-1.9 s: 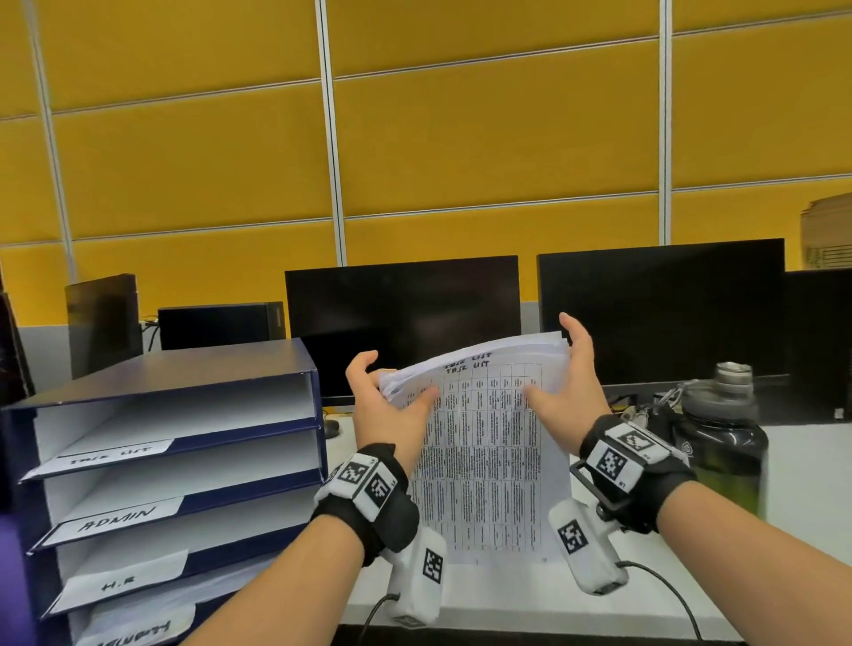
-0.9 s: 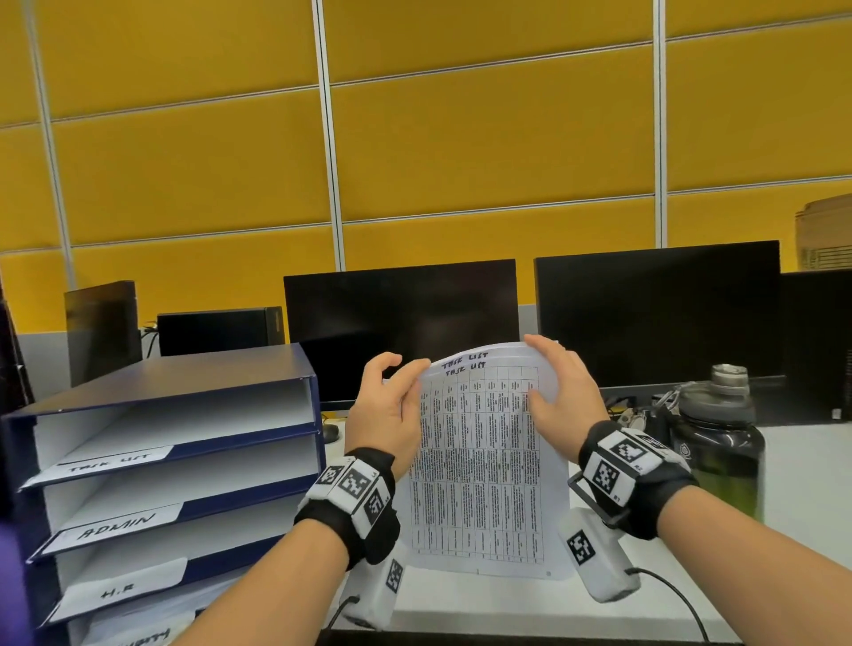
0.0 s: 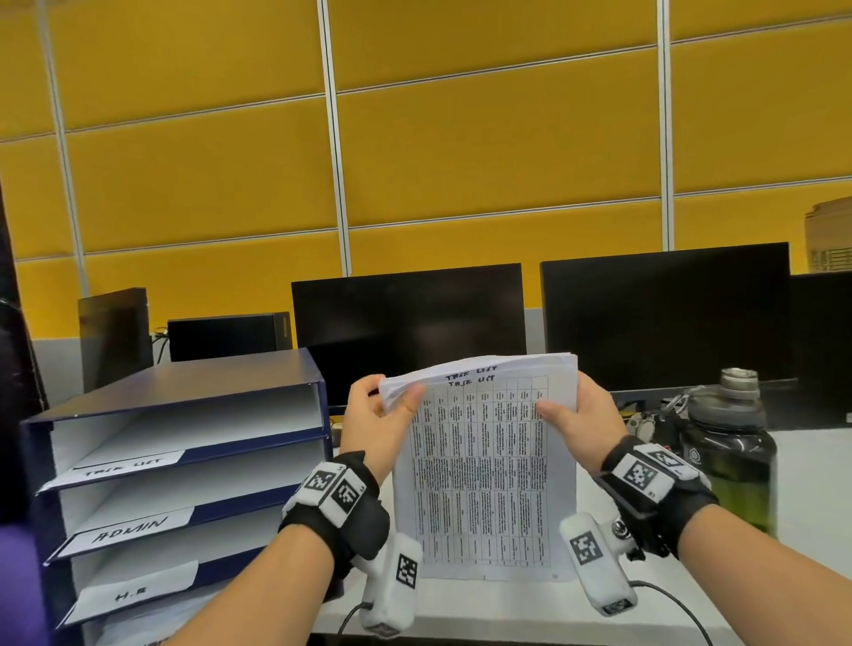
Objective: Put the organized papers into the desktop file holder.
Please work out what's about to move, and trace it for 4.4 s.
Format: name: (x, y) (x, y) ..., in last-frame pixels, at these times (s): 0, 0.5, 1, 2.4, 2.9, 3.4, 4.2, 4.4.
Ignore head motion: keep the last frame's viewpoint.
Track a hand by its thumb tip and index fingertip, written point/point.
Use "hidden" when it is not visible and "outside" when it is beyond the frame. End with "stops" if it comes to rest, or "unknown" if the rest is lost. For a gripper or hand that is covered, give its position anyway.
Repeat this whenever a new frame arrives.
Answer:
paper stack marked Task List: (485, 468) (488, 471) (487, 473) (477, 464) (475, 465) (474, 458) (358, 515) (275, 574)
left hand: (416, 387)/(392, 376) (431, 387)/(419, 353) (421, 394)/(420, 372) (413, 414)/(400, 408) (406, 455)/(397, 445) (401, 459)/(394, 448) (250, 548)/(255, 528) (155, 617)/(152, 601)
right hand: (537, 399)/(537, 374) (536, 398)/(536, 368) (536, 399)/(537, 370) (531, 441)/(532, 404) (530, 458)/(533, 429) (539, 463)/(539, 436) (432, 517)/(438, 482) (353, 565)/(358, 527)

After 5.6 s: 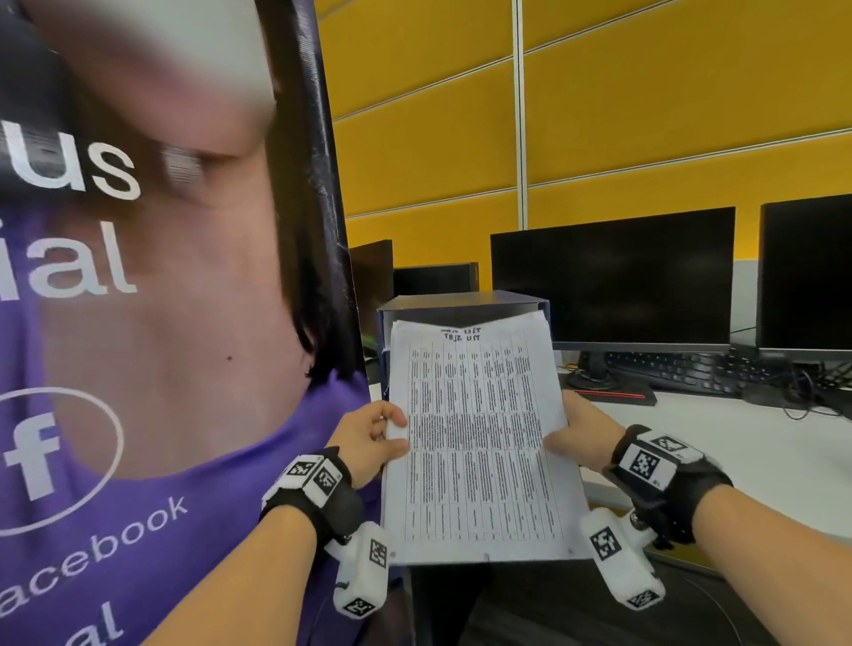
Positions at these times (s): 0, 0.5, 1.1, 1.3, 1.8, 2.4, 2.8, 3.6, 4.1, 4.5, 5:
paper stack marked Task List: (477, 434) (471, 403) (475, 357) (475, 357) (465, 344) (464, 342) (461, 341) (456, 330) stops
left hand: (403, 447)/(401, 432) (402, 401)/(402, 374) (407, 354)/(402, 338) (412, 352)/(406, 346) (407, 362)/(386, 347) (423, 376)/(414, 330) (428, 368)/(421, 348) (410, 349)/(414, 356) (405, 346)/(416, 345) (406, 346)/(417, 338) (382, 362)/(398, 342)
right hand: (535, 442)/(536, 409) (538, 404)/(530, 391) (542, 365)/(532, 362) (542, 360)/(529, 351) (522, 344)/(518, 337) (506, 372)/(506, 313) (501, 366)/(493, 346) (505, 344)/(498, 342) (504, 340)/(493, 337) (499, 341)/(491, 332) (537, 352)/(516, 340)

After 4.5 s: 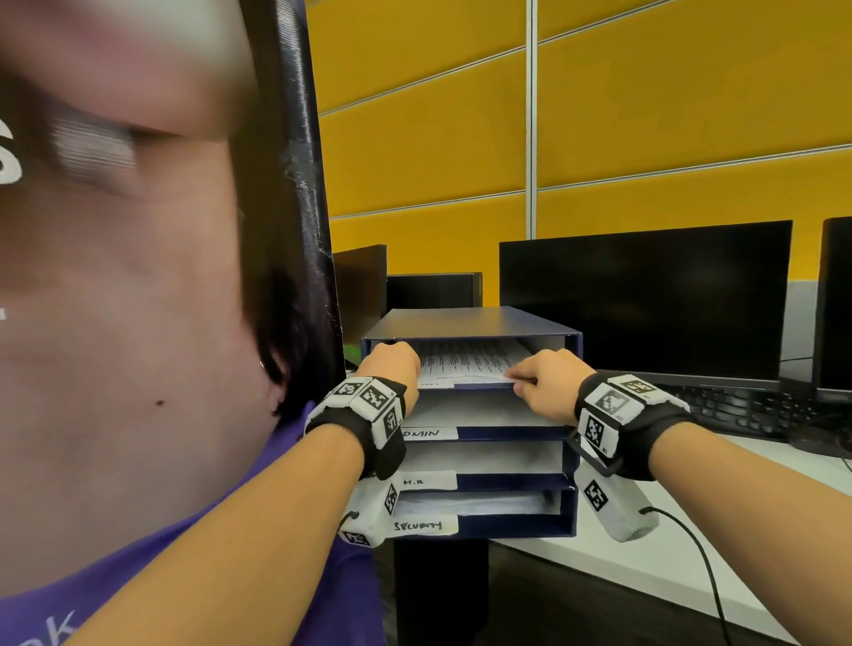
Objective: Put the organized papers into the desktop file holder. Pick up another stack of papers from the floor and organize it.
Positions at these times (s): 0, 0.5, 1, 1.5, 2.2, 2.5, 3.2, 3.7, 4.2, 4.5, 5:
left hand: (398, 384)/(413, 372) (367, 409)/(388, 382) (373, 420)/(391, 371) (376, 412)/(387, 349) (387, 415)/(377, 347) (381, 438)/(401, 374) (488, 576)/(509, 567) outside outside outside outside
right hand: (516, 381)/(505, 367) (569, 402)/(539, 382) (557, 422)/(525, 384) (561, 417)/(556, 390) (555, 411)/(545, 384) (573, 433)/(554, 375) (672, 563)/(627, 551) outside outside outside outside

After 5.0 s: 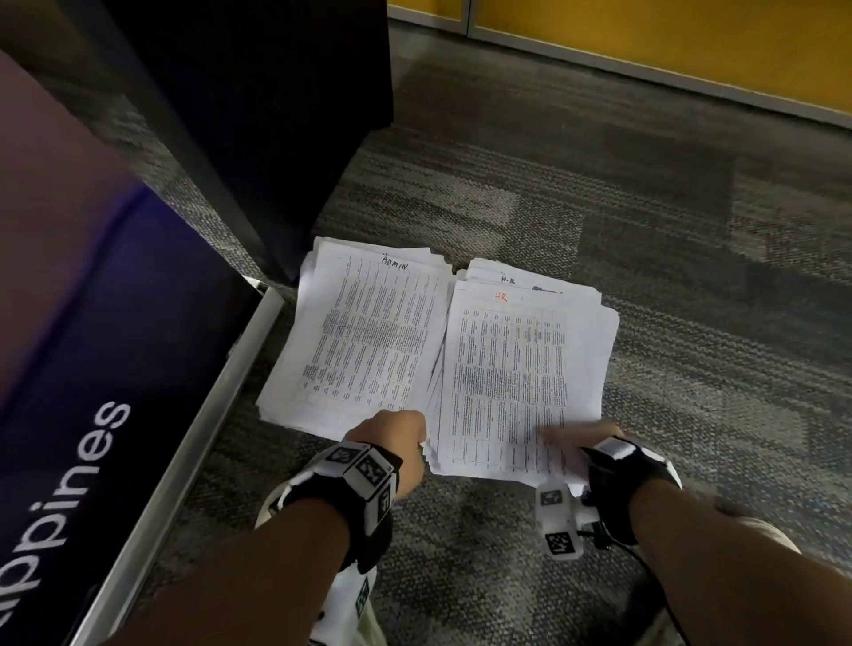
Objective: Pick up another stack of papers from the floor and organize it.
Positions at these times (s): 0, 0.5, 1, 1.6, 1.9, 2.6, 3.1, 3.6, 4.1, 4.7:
left hand: (406, 446)/(422, 440) (410, 402)/(434, 342) unknown
right hand: (534, 443)/(552, 442) (583, 405)/(600, 393) (755, 311)/(704, 285) unknown

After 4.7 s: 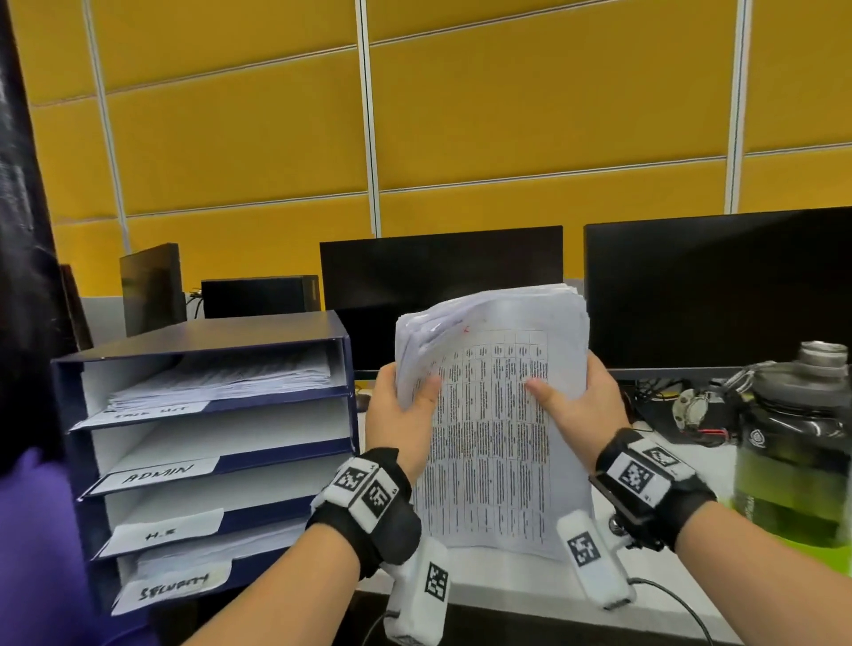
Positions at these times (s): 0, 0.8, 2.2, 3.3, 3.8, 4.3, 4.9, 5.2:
paper stack marked HR: (493, 421) (504, 424) (513, 428) (536, 388) (538, 402) (533, 398) (541, 400) (540, 402)
left hand: (435, 371)/(419, 359) (451, 347)/(425, 288) (418, 341)/(421, 350) (467, 317)/(475, 317) (474, 340)/(480, 352) (449, 341)/(452, 344) (459, 345)/(462, 341) (461, 348)/(472, 348)
right hand: (531, 379)/(550, 348) (557, 346)/(548, 289) (557, 348)/(563, 322) (592, 318)/(600, 292) (585, 341)/(600, 318) (582, 339)/(589, 325) (591, 337)/(596, 326) (592, 339)/(597, 328)

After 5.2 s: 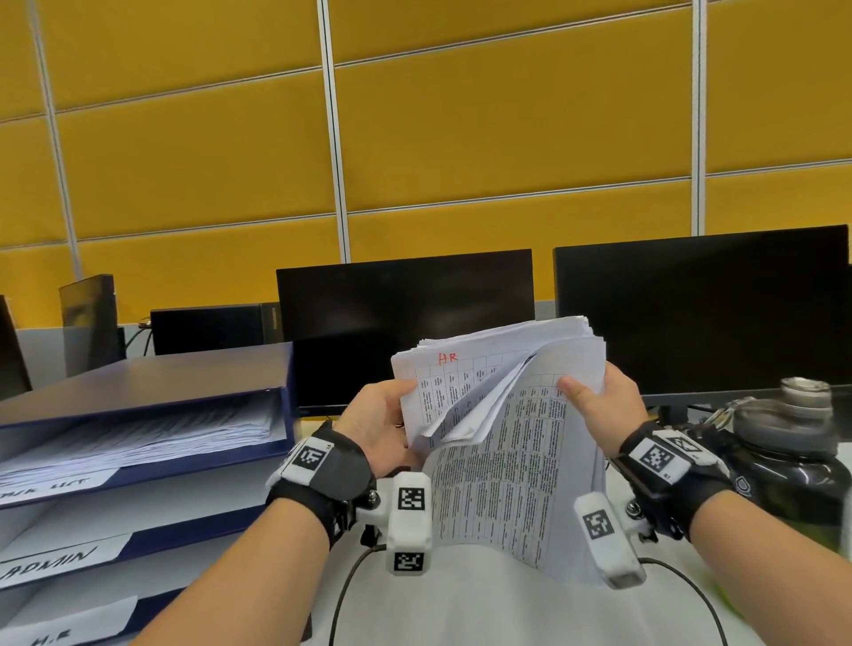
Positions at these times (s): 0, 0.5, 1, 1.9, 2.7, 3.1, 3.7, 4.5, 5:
paper stack marked HR: (509, 448) (514, 445) (535, 449) (508, 453) (512, 462) (511, 460) (528, 456) (528, 449) (528, 459)
left hand: (419, 390)/(433, 389) (346, 393)/(359, 406) (353, 382)/(374, 383) (435, 365)/(414, 341) (443, 346)/(443, 354) (383, 313)/(382, 322) (350, 342)/(354, 339) (427, 367)/(443, 357) (470, 455)/(450, 384)
right hand: (563, 375)/(568, 362) (587, 373)/(594, 362) (602, 378)/(606, 363) (570, 377)/(576, 364) (570, 383)/(575, 366) (571, 384)/(577, 368) (604, 378)/(614, 369) (597, 375)/(604, 355) (591, 378)/(601, 365)

